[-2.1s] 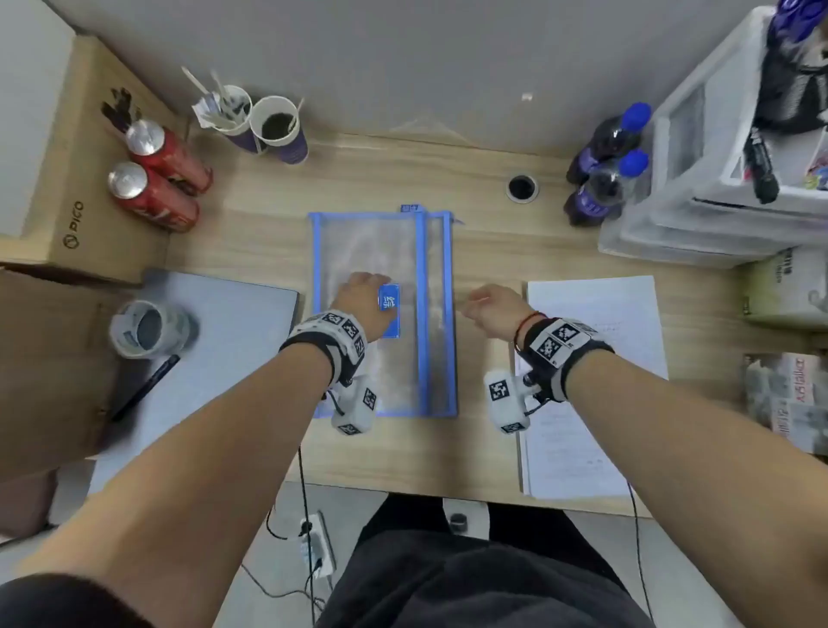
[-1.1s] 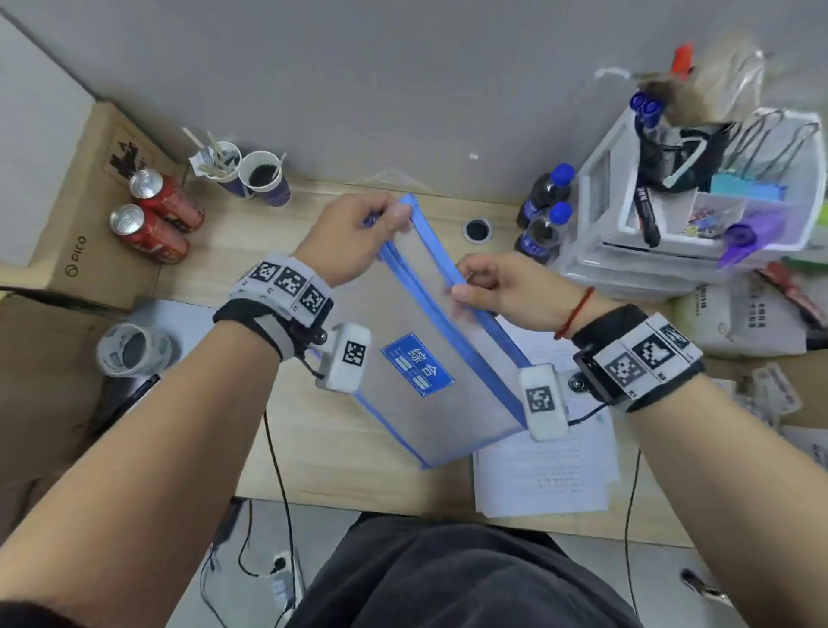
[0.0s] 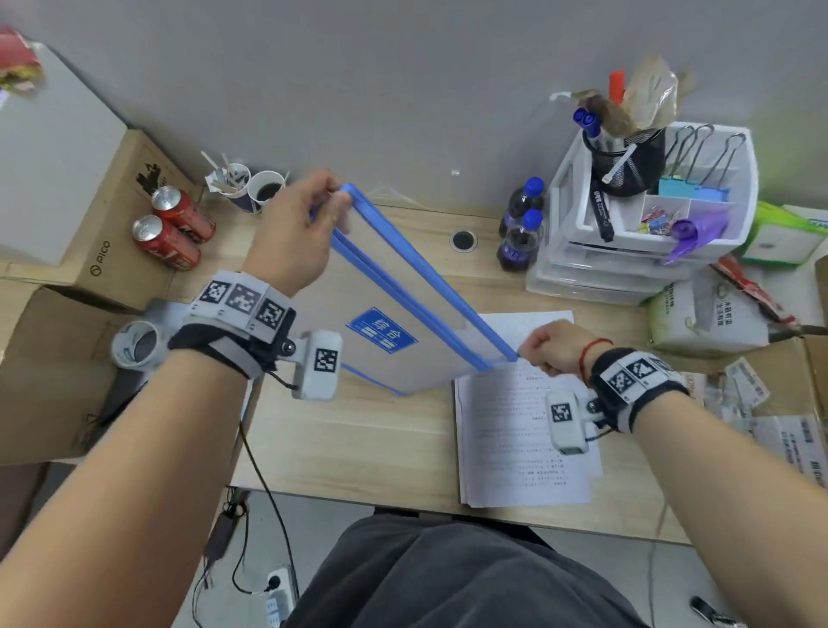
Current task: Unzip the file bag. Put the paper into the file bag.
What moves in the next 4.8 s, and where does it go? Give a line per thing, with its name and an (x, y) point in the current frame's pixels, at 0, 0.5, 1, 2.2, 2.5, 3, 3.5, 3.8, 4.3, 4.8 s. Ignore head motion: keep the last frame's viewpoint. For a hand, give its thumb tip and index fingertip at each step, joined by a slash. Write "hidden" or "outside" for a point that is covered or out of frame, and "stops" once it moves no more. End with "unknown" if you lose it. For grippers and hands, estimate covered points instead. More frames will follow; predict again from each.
blue-trimmed mesh file bag: (395, 311) (403, 348) (409, 372) (325, 368) (325, 368) (325, 368) (325, 368) (325, 368) (330, 366) (366, 358)
stack of printed white paper: (523, 409) (523, 409) (523, 409) (503, 364) (522, 284) (511, 303) (499, 309) (470, 342) (468, 383) (466, 356)
left hand: (347, 193)/(353, 210) (431, 253)/(403, 217) (390, 335)/(420, 308) (464, 345)/(455, 339) (461, 287)/(459, 273) (455, 300)/(453, 283) (440, 305)/(439, 309) (419, 324)/(420, 317) (390, 389)/(364, 360) (408, 357)/(404, 352)
right hand: (532, 357)/(529, 364) (451, 334)/(451, 338) (471, 349)/(470, 348) (532, 358)/(535, 341) (556, 308)/(563, 280) (544, 310)/(552, 288) (533, 325)/(531, 314) (496, 357)/(496, 352) (497, 390)/(503, 396) (492, 358)/(501, 362)

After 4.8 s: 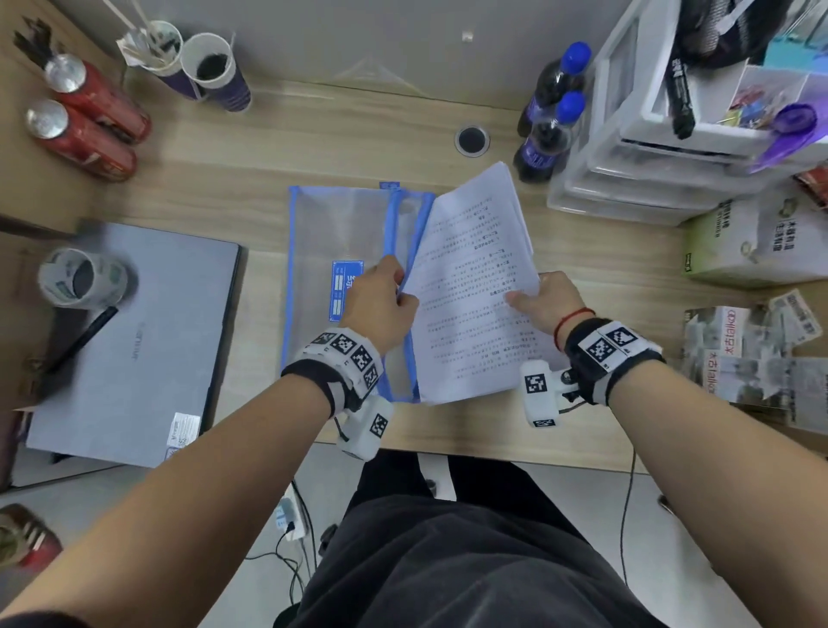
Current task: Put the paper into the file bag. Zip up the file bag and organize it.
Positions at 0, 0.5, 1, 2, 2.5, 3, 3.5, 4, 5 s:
blue-trimmed mesh file bag: (354, 293) (361, 283) (357, 271) (345, 304) (421, 310) (407, 310) (417, 312) (456, 258) (458, 278)
stack of printed white paper: (474, 290) (486, 284) (498, 256) (439, 294) (420, 310) (403, 310) (413, 311) (450, 260) (457, 286)
left hand: (406, 294)/(401, 287) (409, 290)/(428, 265) (431, 350)/(455, 289) (409, 312)/(405, 262) (462, 302)/(464, 261) (480, 310)/(465, 269) (379, 320)/(332, 302) (407, 296)/(386, 309) (345, 240)/(344, 230)
right hand: (506, 292)/(515, 296) (521, 289)/(530, 290) (522, 264)/(533, 271) (456, 313)/(461, 311) (461, 316)/(458, 315) (511, 307)/(502, 304) (465, 314)/(474, 321) (491, 256)/(489, 244) (580, 267)/(596, 257)

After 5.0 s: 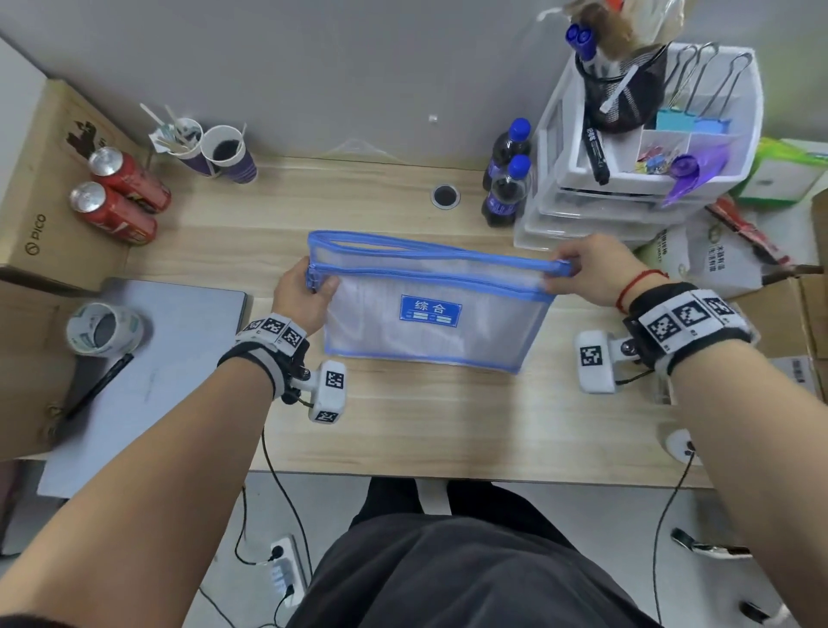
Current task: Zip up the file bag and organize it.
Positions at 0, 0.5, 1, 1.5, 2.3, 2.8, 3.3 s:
blue-trimmed mesh file bag: (433, 302) (468, 307) (473, 319) (473, 292) (443, 322) (376, 297) (354, 219)
stack of printed white paper: (433, 308) (468, 312) (473, 324) (472, 297) (443, 327) (374, 301) (353, 223)
left hand: (339, 279)/(338, 271) (486, 234)/(480, 207) (486, 223)/(487, 235) (374, 238)/(375, 252) (346, 225)/(340, 228) (304, 283)/(305, 291) (289, 217)/(268, 207)
right hand: (538, 290)/(550, 281) (485, 239)/(489, 245) (486, 253)/(485, 255) (558, 213)/(557, 218) (489, 282)/(492, 284) (454, 259)/(472, 256) (432, 226)/(440, 224)

